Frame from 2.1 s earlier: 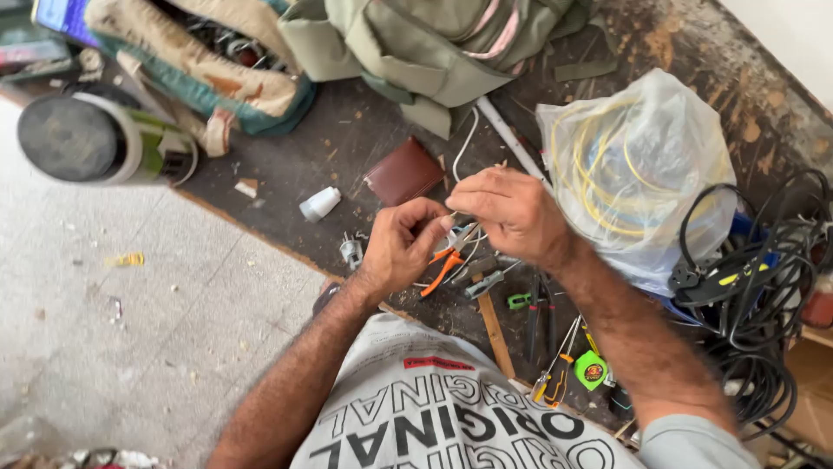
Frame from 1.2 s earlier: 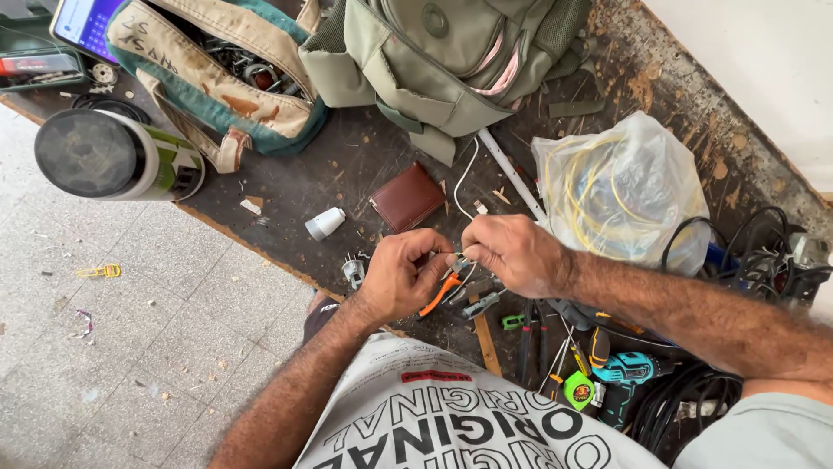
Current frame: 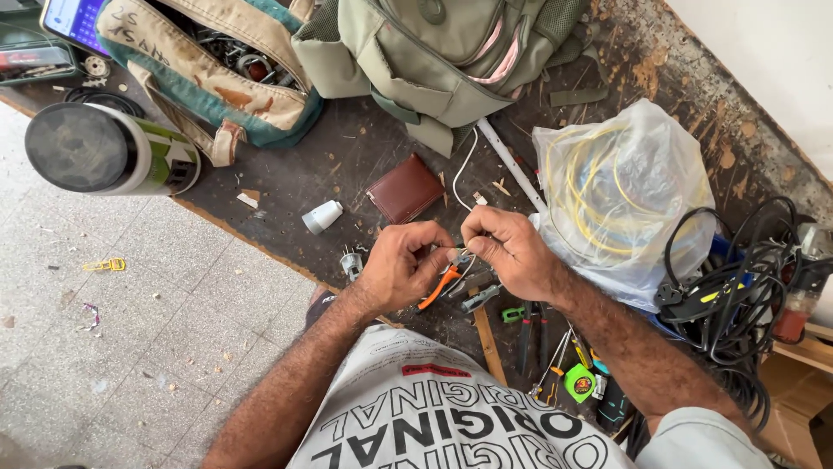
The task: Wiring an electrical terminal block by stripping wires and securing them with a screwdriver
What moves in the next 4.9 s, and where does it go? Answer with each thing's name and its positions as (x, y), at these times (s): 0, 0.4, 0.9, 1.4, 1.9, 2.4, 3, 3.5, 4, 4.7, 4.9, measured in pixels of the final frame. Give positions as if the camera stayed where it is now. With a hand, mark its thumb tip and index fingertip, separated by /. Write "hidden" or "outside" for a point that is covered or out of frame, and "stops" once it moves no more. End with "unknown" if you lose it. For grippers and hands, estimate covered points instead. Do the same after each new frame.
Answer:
black cable with stripped wires and white plug cover: (457, 250) (457, 250) (461, 248) (462, 248) (472, 249) (472, 260) (466, 253) (468, 254) (463, 253) (459, 226) (467, 222)
orange-handled long-nose pliers: (444, 280) (444, 280) (444, 280) (444, 280) (444, 280) (444, 280) (444, 280) (444, 280) (444, 280) (451, 259) (453, 286)
left hand: (459, 250)/(450, 255) (450, 245)/(449, 250) (456, 246)/(453, 250) (460, 249)/(458, 237) (466, 243)/(469, 241) (472, 252)/(473, 253) (465, 238)/(466, 242) (469, 242)/(471, 243) (463, 241)/(467, 241) (453, 200)/(462, 197) (463, 196)/(474, 203)
right hand: (468, 234)/(468, 249) (475, 226)/(467, 230) (466, 239)/(467, 237) (480, 238)/(478, 243) (488, 232)/(483, 226) (474, 234)/(484, 247) (470, 240)/(473, 230) (476, 238)/(472, 238) (469, 236)/(467, 240) (423, 280)/(442, 237) (430, 329)/(456, 290)

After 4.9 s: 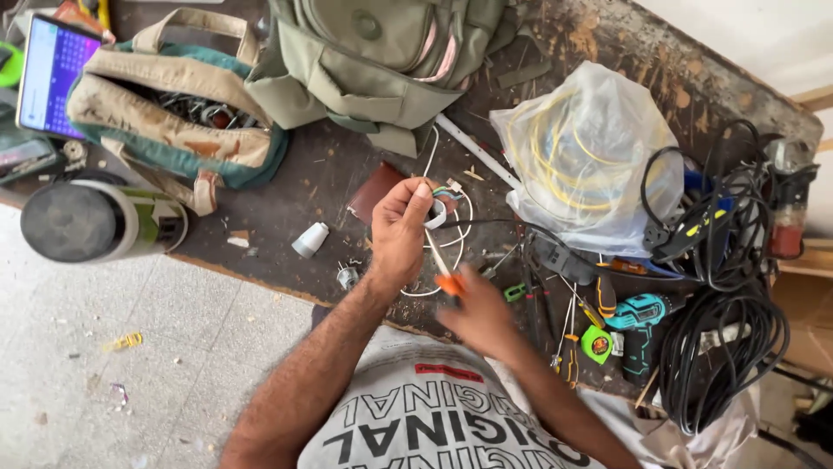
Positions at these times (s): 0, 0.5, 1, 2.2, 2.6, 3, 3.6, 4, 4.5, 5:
black cable with stripped wires and white plug cover: (436, 210) (467, 235) (454, 239) (440, 241) (436, 240) (429, 236) stops
orange-handled long-nose pliers: (446, 278) (546, 248) (509, 219) (505, 220) (499, 224) (491, 213) (478, 245) (473, 241) (466, 232) (458, 245)
left hand: (427, 186)/(438, 190) (487, 228)/(489, 231) (472, 230)/(475, 228) (461, 228)/(463, 231) (454, 225)/(454, 232) (429, 208)/(438, 213) (453, 217)/(452, 211) (448, 213)/(450, 211) (426, 200)/(435, 206) (425, 199)/(435, 203)
right hand: (433, 322)/(450, 281) (523, 277)/(516, 262) (518, 215)/(507, 202) (508, 216)/(505, 213) (495, 227)/(504, 225) (491, 259)/(468, 222) (480, 278)/(471, 217) (456, 259)/(469, 248) (456, 265)/(442, 224) (449, 277)/(439, 249)

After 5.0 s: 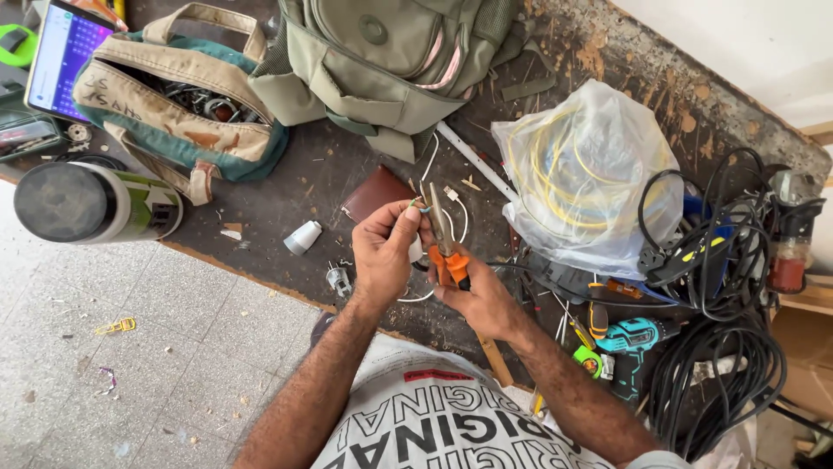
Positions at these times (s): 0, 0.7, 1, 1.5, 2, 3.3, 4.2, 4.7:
black cable with stripped wires and white plug cover: (416, 241) (414, 255) (394, 255) (403, 261) (409, 267) (416, 276) (397, 277) (394, 297)
orange-handled long-nose pliers: (446, 254) (438, 265) (451, 252) (492, 206) stops
left hand: (416, 205)/(425, 210) (417, 216)/(425, 221) (391, 220)/(398, 223) (406, 229)/(410, 224) (409, 236)/(410, 240) (428, 249)/(424, 247) (384, 252)/(388, 256) (347, 312)/(327, 272)
right hand: (437, 285)/(428, 256) (413, 287)/(426, 285) (430, 285)/(444, 272) (417, 231)/(416, 232) (423, 235)/(425, 240) (430, 232)/(427, 236) (381, 282)/(378, 285) (388, 287)/(379, 286)

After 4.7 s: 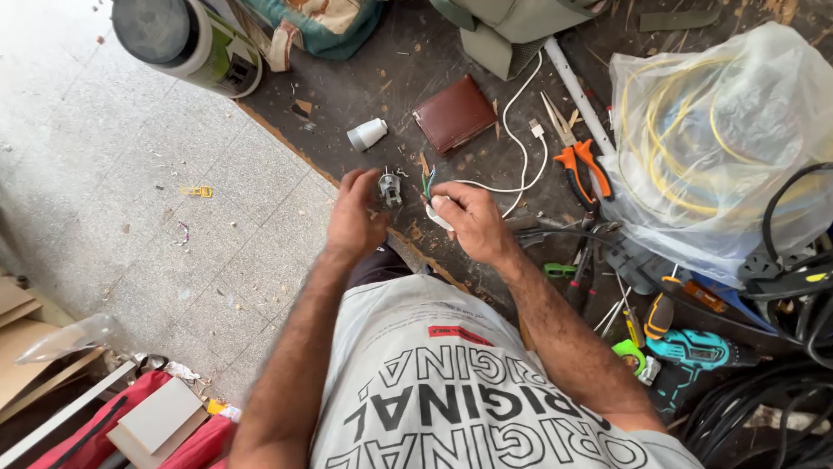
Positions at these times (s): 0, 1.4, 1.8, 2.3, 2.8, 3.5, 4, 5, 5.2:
black cable with stripped wires and white plug cover: (439, 212) (515, 180) (524, 164) (521, 159) (517, 159) (509, 165) (512, 160) (507, 159) (506, 163)
gray pronged plug terminal block: (391, 189) (483, 145) (501, 114) (464, 105) (474, 100) (476, 103) (485, 109) (482, 114) (482, 116)
left hand: (390, 220)/(380, 174) (476, 177)/(502, 121) (485, 133)/(512, 92) (462, 115)/(479, 74) (465, 127)/(483, 88) (473, 146)/(483, 83) (477, 152)/(483, 85) (477, 155)/(481, 89) (480, 157)/(485, 92)
right hand: (436, 199)/(427, 197) (479, 178)/(513, 157) (486, 153)/(520, 134) (489, 151)/(518, 129) (497, 168)/(546, 134) (493, 161)/(531, 124) (494, 151)/(535, 119) (487, 149)/(521, 121) (490, 151)/(505, 137)

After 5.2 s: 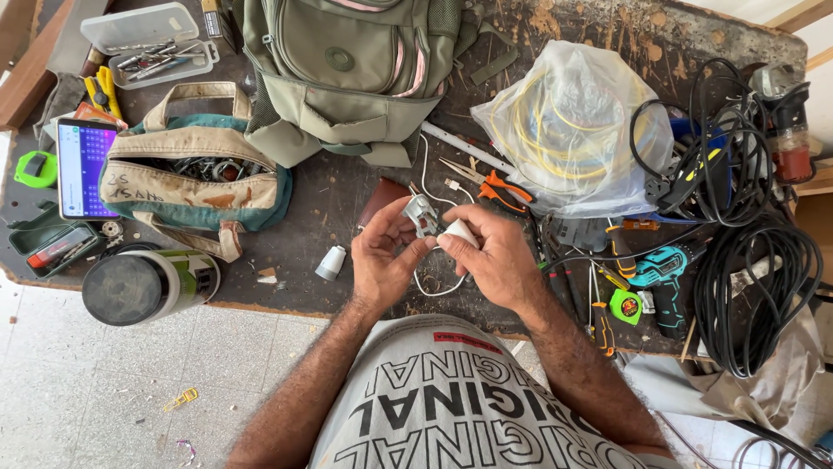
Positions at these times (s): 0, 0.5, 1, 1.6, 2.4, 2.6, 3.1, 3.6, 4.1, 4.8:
black cable with stripped wires and white plug cover: (458, 236) (453, 240) (441, 251) (434, 257) (423, 265) (419, 268) (422, 297) (441, 321) (439, 323) (434, 328)
gray pronged plug terminal block: (420, 214) (421, 217) (412, 223) (407, 225) (399, 234) (396, 229) (407, 257) (419, 279) (415, 280) (412, 282)
yellow-handled screwdriver: (610, 275) (610, 275) (610, 275) (610, 275) (610, 275) (610, 275) (593, 274) (561, 271) (459, 285) (496, 265)
left hand: (436, 240)/(412, 197) (422, 240)/(411, 211) (397, 217)/(398, 201) (422, 242)/(406, 201) (412, 254)/(396, 217) (408, 250)/(398, 215) (416, 276)/(406, 237) (430, 302)/(423, 259) (430, 300)/(417, 256) (425, 307)/(419, 260)
right hand: (443, 236)/(445, 218) (429, 245)/(445, 208) (415, 261)/(439, 227) (411, 272)/(434, 234) (417, 271)/(440, 249) (481, 288)/(467, 278) (616, 280)/(614, 288) (575, 276)/(553, 257) (439, 293)/(435, 283) (510, 273)/(492, 255)

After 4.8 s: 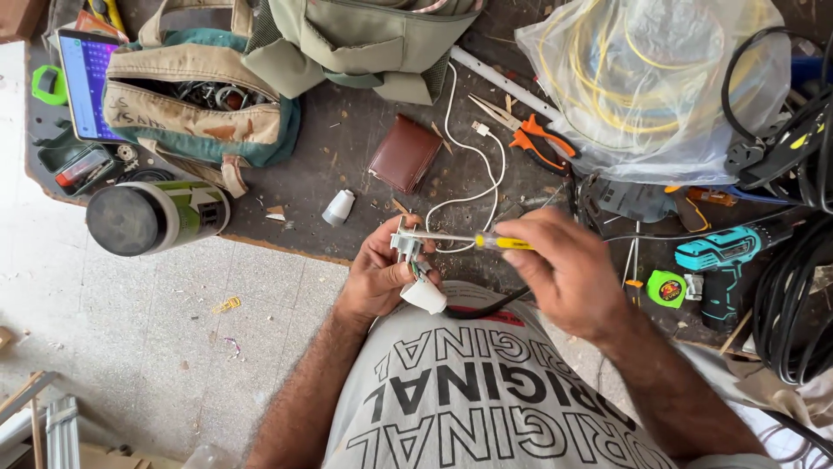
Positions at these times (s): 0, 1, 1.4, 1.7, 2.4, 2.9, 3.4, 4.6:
black cable with stripped wires and white plug cover: (424, 296) (427, 291) (429, 294) (430, 291) (446, 295) (449, 294) (447, 295) (452, 302)
gray pronged plug terminal block: (406, 244) (408, 244) (409, 248) (409, 247) (426, 256) (433, 260) stops
yellow-handled screwdriver: (495, 242) (499, 257) (498, 256) (492, 270) (505, 276) (504, 277) (477, 276) (480, 286)
left hand: (416, 272)/(419, 219) (419, 268)/(415, 217) (421, 269)/(418, 221) (421, 270)/(417, 222) (436, 276)/(435, 226) (441, 274)/(442, 229) (436, 276)/(441, 232) (441, 285)/(446, 242)
right hand: (511, 253)/(494, 228) (520, 280)/(498, 251) (518, 260)/(514, 234) (517, 289)/(498, 261) (518, 287)/(521, 296) (517, 272)/(516, 292) (510, 292)/(482, 270) (504, 292)/(479, 288)

